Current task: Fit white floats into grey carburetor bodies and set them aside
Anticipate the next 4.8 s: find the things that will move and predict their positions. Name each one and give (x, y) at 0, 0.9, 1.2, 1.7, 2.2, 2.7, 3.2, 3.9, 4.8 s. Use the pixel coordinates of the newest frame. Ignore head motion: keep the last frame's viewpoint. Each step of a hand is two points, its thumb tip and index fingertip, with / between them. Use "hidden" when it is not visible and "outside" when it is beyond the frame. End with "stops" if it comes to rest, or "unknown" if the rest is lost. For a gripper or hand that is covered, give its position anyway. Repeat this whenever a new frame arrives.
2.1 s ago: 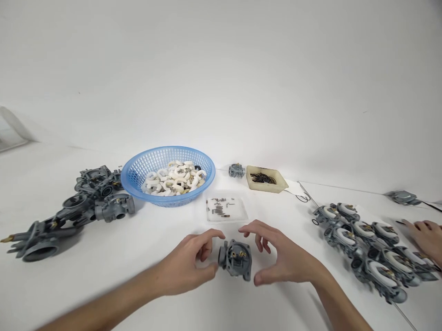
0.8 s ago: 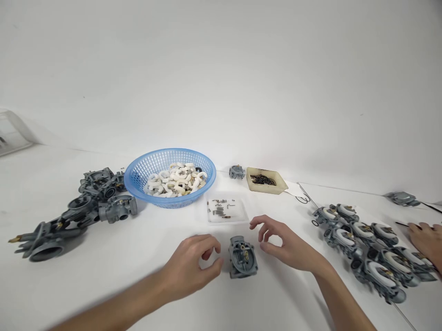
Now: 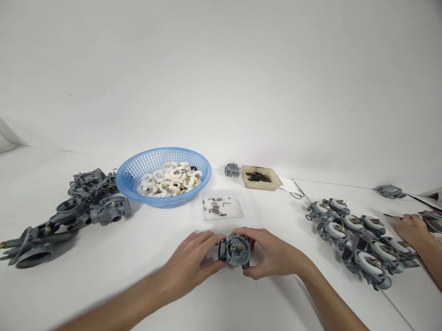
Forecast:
grey carburetor body: (236, 251) (232, 249) (230, 249) (230, 254) (227, 251) (227, 248) (231, 251) (248, 259) (230, 251)
left hand: (222, 261)/(227, 239) (218, 242)/(219, 255) (215, 237)/(216, 248) (220, 261)/(216, 257) (210, 260)/(220, 240) (205, 270)/(222, 223) (201, 232)/(206, 220) (212, 246)/(214, 235) (211, 264)/(220, 244)
right hand: (249, 275)/(231, 238) (249, 243)/(225, 237) (245, 230)/(225, 241) (236, 280)/(225, 233) (235, 273)/(222, 235) (226, 268)/(221, 229) (256, 229)/(250, 214) (251, 272)/(239, 232) (224, 262)/(224, 235)

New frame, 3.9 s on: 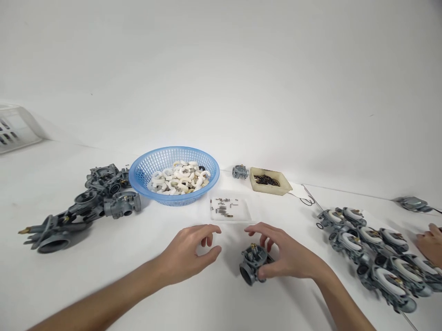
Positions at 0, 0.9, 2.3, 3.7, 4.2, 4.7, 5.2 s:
grey carburetor body: (255, 263) (236, 253) (222, 255) (232, 255) stops
white horseshoe-shaped float: hidden hidden (199, 183) (243, 237) (250, 234) (243, 235) (236, 245)
left hand: (218, 246)/(220, 235) (216, 265)/(226, 245) (211, 270)/(219, 249) (221, 270)/(233, 239) (224, 272)/(232, 240) (223, 271)/(232, 239) (218, 268)/(230, 240)
right hand: (258, 277)/(246, 234) (230, 264)/(231, 237) (197, 186)/(207, 185) (244, 226)/(243, 238) (250, 219)/(249, 237) (246, 223)/(245, 236) (244, 233)/(232, 237)

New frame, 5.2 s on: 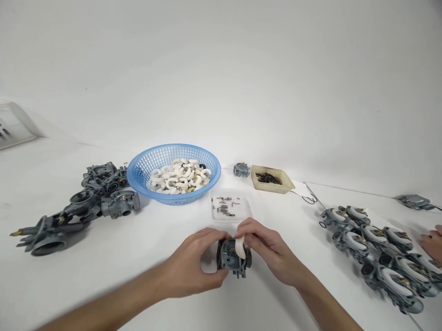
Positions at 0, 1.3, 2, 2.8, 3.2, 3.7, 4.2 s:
white horseshoe-shaped float: (240, 246) (235, 252) (232, 254) stops
left hand: (221, 270)/(233, 241) (222, 272)/(235, 239) (233, 265)/(237, 247) (234, 268)/(236, 248) (235, 272)/(237, 247) (234, 269)/(236, 248) (231, 267)/(236, 246)
right hand: (249, 234)/(236, 239) (239, 264)/(226, 232) (246, 229)/(238, 237) (229, 209)/(230, 206) (222, 207)/(225, 203) (221, 207)/(224, 203) (225, 208)/(229, 206)

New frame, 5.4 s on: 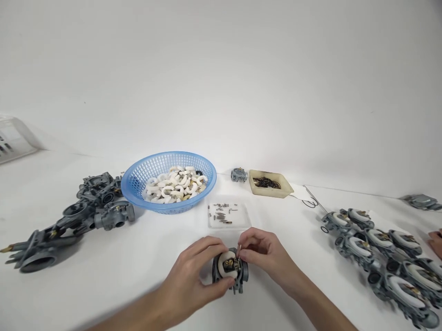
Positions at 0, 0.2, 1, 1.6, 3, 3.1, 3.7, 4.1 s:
right hand: (238, 251)/(239, 247) (238, 252)/(239, 243) (239, 253)/(241, 250) (240, 242)/(237, 251) (242, 242)/(237, 249) (241, 243)/(238, 254) (250, 278)/(239, 251) (246, 275)/(236, 253)

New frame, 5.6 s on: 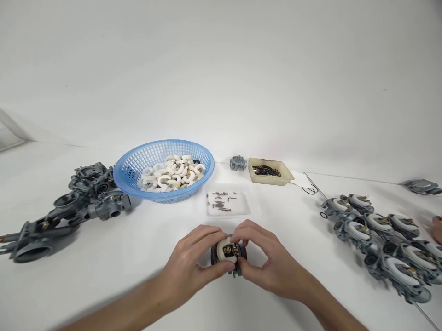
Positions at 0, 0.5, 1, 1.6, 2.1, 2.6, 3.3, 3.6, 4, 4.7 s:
right hand: (244, 258)/(232, 249) (246, 260)/(229, 249) (246, 264)/(227, 251) (245, 259)/(228, 239) (246, 257)/(227, 238) (245, 257)/(228, 235) stops

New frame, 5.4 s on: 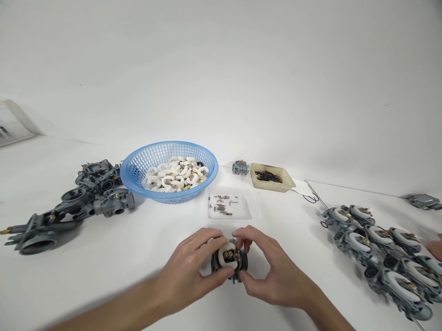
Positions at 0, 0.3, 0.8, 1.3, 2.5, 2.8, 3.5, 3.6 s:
right hand: (248, 268)/(233, 235) (247, 257)/(233, 232) (248, 268)/(234, 236) (248, 266)/(234, 235) (248, 261)/(230, 234) (247, 261)/(231, 233) (245, 257)/(232, 236) (247, 257)/(233, 238)

